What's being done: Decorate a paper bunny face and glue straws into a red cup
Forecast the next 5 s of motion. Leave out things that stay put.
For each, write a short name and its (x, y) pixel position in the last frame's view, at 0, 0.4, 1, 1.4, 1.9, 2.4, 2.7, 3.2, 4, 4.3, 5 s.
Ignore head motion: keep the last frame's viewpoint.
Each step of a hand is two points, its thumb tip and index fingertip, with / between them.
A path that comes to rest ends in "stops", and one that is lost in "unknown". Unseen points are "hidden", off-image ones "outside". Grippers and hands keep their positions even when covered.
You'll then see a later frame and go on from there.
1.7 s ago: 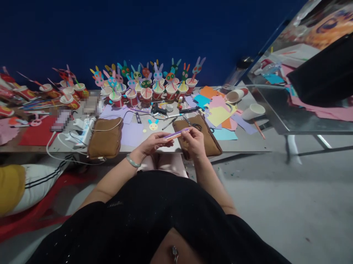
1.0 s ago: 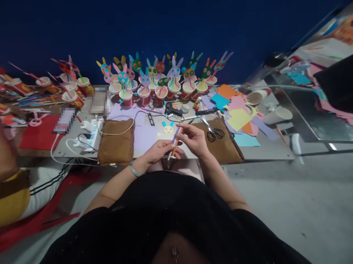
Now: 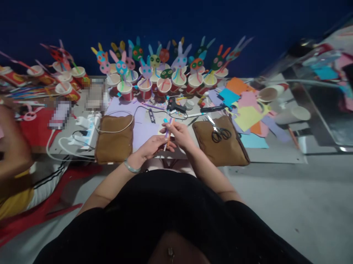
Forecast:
purple and orange straw pieces: (168, 134) (170, 133) (176, 130) (163, 132) (157, 132) (155, 139) (155, 139) (156, 140) (155, 144) stops
left hand: (172, 137)/(173, 143) (174, 137)/(175, 142) (169, 135)/(166, 130) (167, 122)/(170, 126) (159, 121)/(161, 125) (152, 122)/(153, 130) (149, 123)/(148, 134) (155, 122)/(158, 131) (156, 134)/(161, 138) (156, 136)/(162, 137) (156, 135)/(162, 141)
right hand: (166, 123)/(162, 126) (169, 123)/(163, 125) (173, 126)/(168, 129) (163, 138)/(161, 142) (160, 140)/(159, 146) (156, 146)/(155, 149) (155, 147)/(156, 153) (156, 146)/(156, 154) (154, 148)/(156, 157) stops

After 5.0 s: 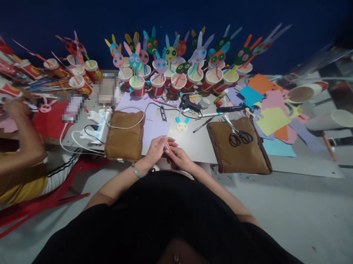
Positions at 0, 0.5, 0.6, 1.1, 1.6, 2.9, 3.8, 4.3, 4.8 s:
purple and orange straw pieces: (167, 147) (167, 147) (167, 146) (158, 139) (162, 132) (147, 119) (159, 128) (151, 117) (152, 119)
lavender paper sheet: (154, 131) (154, 131) (154, 131) (154, 131) (162, 129) (150, 132) (156, 136) (152, 134) (161, 134)
left hand: (169, 135)/(173, 141) (167, 132)/(173, 137) (166, 131)/(172, 134) (159, 129)/(164, 133) (165, 139)/(160, 131) (147, 125)/(148, 110) (162, 133)/(158, 120) (156, 120)/(152, 110) (152, 129)/(155, 116)
right hand: (165, 150)/(168, 158) (166, 151)/(168, 157) (167, 151)/(168, 157) (168, 150)/(168, 156) (168, 143)/(171, 136) (160, 146)/(163, 135) (160, 151)/(156, 141) (170, 133)/(167, 125) (173, 95)/(172, 97)

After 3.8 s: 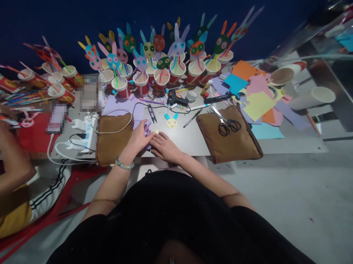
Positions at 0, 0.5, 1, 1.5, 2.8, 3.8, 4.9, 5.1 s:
purple and orange straw pieces: (147, 128) (138, 118) (140, 120) (141, 122) (141, 129) stops
left hand: (152, 132)/(146, 120) (144, 120)/(139, 111) (141, 130)/(142, 116) (151, 140)/(144, 126) (167, 147)/(165, 134) (171, 149)/(170, 135) (172, 147)/(171, 134) (174, 153)/(171, 138)
right hand: (152, 150)/(147, 141) (159, 132)/(155, 124) (158, 93)/(158, 94) (159, 92)/(159, 95) (169, 143)/(172, 135) (171, 147)/(172, 137) (163, 116)/(157, 109) (153, 134)/(146, 127)

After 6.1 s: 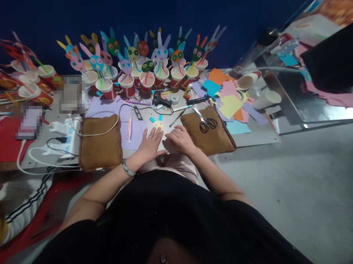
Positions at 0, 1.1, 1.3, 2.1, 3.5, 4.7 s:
right hand: (168, 137)/(165, 137) (173, 134)/(172, 136) (173, 132)/(172, 135) (169, 137)/(167, 138) (168, 137)/(166, 136) (234, 103)/(231, 102)

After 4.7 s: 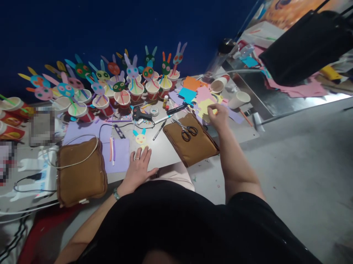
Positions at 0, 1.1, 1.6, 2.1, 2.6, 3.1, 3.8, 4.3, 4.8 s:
small yellow paper piece: (215, 111) hidden (159, 138) (160, 133) (148, 149) (147, 147) stops
left hand: (156, 166)/(151, 150) (157, 167)/(152, 149) (159, 166)/(153, 148) (158, 170)/(153, 150) (152, 177)/(152, 153) (154, 174)/(153, 153) (153, 171)/(152, 152) stops

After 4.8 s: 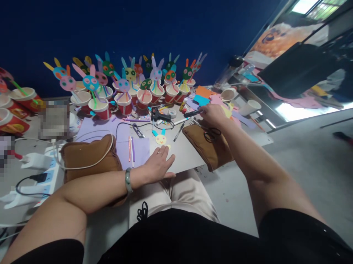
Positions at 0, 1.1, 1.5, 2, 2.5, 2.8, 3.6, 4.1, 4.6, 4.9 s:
black marker pen: hidden (195, 135) (193, 140) (191, 142) (190, 141) (191, 142) (192, 141) (193, 141) (192, 144) (189, 146)

